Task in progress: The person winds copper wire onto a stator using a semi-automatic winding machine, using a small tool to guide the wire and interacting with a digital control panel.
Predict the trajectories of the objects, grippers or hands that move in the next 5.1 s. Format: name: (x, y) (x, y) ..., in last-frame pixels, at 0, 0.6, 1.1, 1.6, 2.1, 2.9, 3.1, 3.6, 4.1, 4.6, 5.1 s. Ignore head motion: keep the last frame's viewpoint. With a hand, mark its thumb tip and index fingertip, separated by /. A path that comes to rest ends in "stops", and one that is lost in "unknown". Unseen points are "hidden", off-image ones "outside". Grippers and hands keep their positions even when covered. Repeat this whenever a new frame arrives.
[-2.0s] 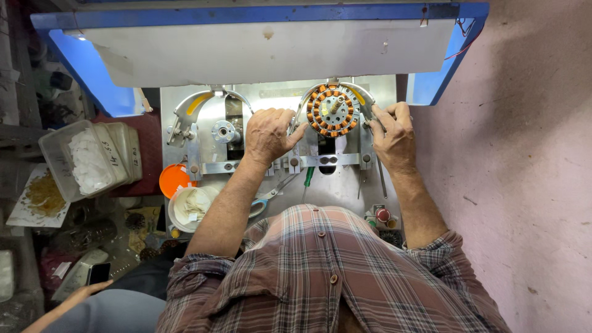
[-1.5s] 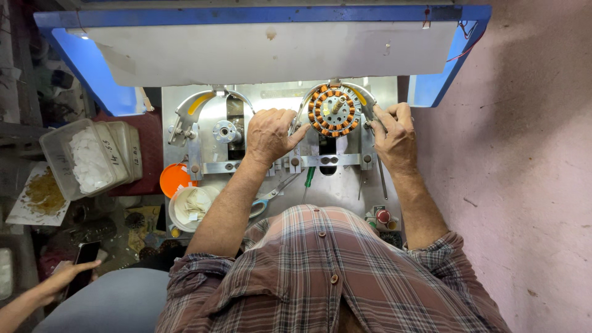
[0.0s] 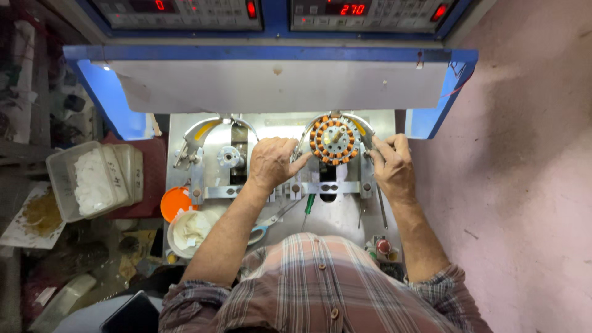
left hand: (310, 156)/(293, 149) (313, 155)/(294, 149) (311, 156)/(292, 150) (315, 166)/(293, 149) (314, 162)/(294, 146) (314, 159)/(295, 146) (314, 159)/(295, 147) (315, 160)/(294, 150) (316, 160)/(294, 148) (317, 165)/(301, 143) (342, 188)/(301, 146)
right hand: (371, 154)/(373, 139) (374, 152)/(376, 137) (369, 153)/(371, 138) (369, 154)/(371, 140) (369, 154)/(371, 141) (369, 155)/(371, 141) (369, 155)/(371, 141) (370, 155)/(371, 142) (371, 156)/(374, 141) (368, 211)/(391, 188) (355, 99)/(352, 91)

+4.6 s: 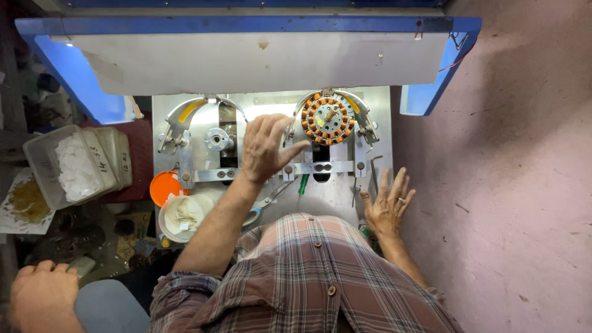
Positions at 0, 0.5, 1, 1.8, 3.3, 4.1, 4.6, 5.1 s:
left hand: (312, 146)/(295, 124) (339, 168)/(295, 126) (346, 150)/(299, 115) (308, 183)/(308, 169) (302, 200)/(302, 185) (279, 209)/(280, 200) (284, 214)/(283, 206) (282, 214)/(285, 203)
right hand: (365, 190)/(389, 166) (351, 73)/(348, 65) (343, 68)/(342, 62) (371, 223)/(372, 213) (356, 210)/(362, 197) (328, 195)/(327, 189) (336, 201)/(340, 199) (364, 195)/(368, 194)

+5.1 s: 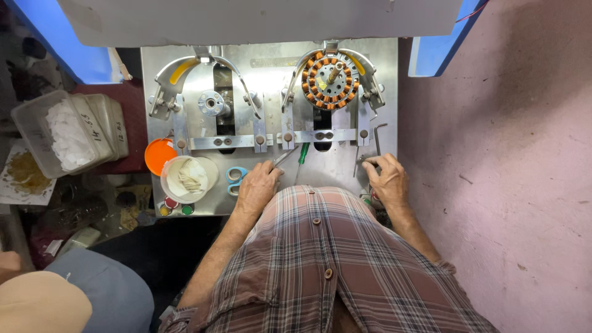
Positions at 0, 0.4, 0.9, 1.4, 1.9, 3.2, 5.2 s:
right hand: (364, 164)/(368, 164) (374, 149)/(378, 146) (380, 130)/(384, 127) (371, 113)/(380, 111) (371, 112)/(379, 111) (358, 188)/(363, 186) (370, 166)/(373, 166)

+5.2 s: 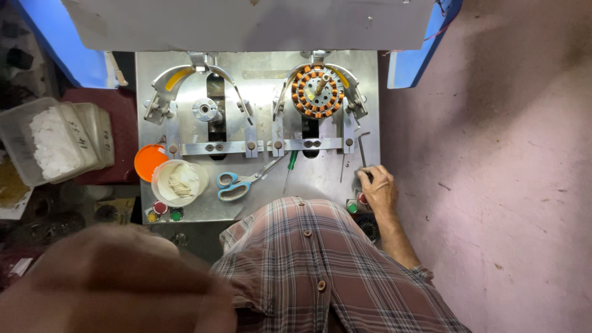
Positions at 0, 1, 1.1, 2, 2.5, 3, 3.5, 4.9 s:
small metal hand tool: hidden hidden hidden hidden hidden hidden (359, 157) (336, 128)
left hand: outside/(225, 329) (283, 119)/(281, 99) (283, 115)/(282, 94) (286, 119)/(287, 96) (288, 126)/(288, 103) (292, 130)/(289, 117) (293, 133)/(288, 124) (315, 114)/(309, 103)
right hand: (359, 173)/(362, 173) (372, 111)/(371, 96) (364, 107)/(366, 93) (364, 101)/(369, 90) (373, 144)/(373, 139) (358, 123)/(366, 122) (354, 157)/(356, 152) (339, 129)/(338, 128)

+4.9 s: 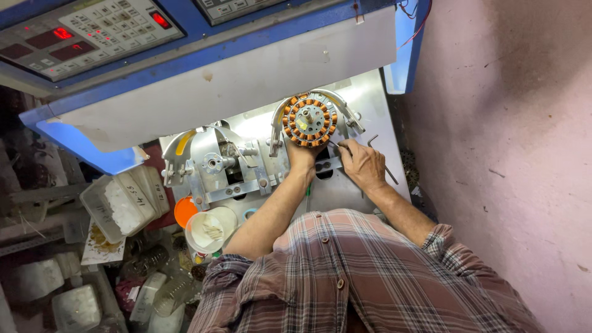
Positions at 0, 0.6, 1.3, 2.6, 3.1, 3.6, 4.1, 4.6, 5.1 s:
stator with copper coils: (310, 120) (313, 122) (308, 122) (291, 128) stops
small metal hand tool: (339, 147) (332, 154) (332, 155) (390, 155) (376, 114) hidden hidden hidden hidden
left hand: (318, 135)/(311, 126) (322, 141)/(308, 132) (319, 141)/(311, 129) (307, 155)/(307, 148) (274, 155)/(266, 145) (273, 145)/(267, 130) stops
right hand: (341, 148)/(342, 146) (336, 158)/(335, 154) (328, 158)/(327, 154) (383, 148)/(385, 145) (372, 118)/(376, 113) (363, 119)/(369, 111) (379, 168)/(383, 166) (383, 220)/(388, 205) (382, 220)/(386, 207)

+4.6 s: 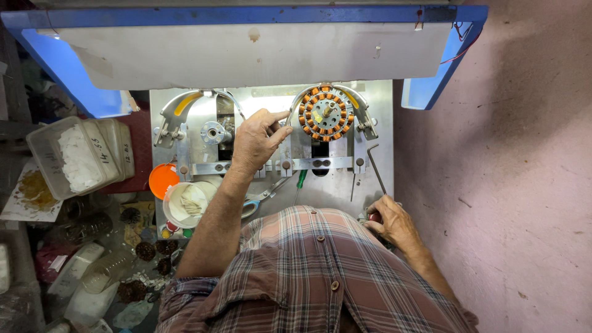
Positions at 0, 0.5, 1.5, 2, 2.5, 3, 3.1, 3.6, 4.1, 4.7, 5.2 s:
left hand: (291, 130)/(289, 116) (290, 128)/(286, 115) (289, 128)/(286, 116) (288, 125)/(285, 115) (291, 125)/(288, 117) (293, 126)/(290, 117) (293, 126)/(289, 117) (290, 125)/(287, 116) (291, 125)/(287, 115) (289, 126)/(285, 115) (327, 157)/(305, 117)
right hand: (365, 226)/(371, 213) (365, 226)/(370, 215) (365, 226)/(370, 215) (364, 221)/(371, 210) (366, 217)/(377, 204) (367, 217)/(378, 205) (367, 217)/(377, 206) (365, 220)/(374, 207) (365, 220)/(374, 207) (365, 218)/(373, 205) (346, 63)/(349, 53)

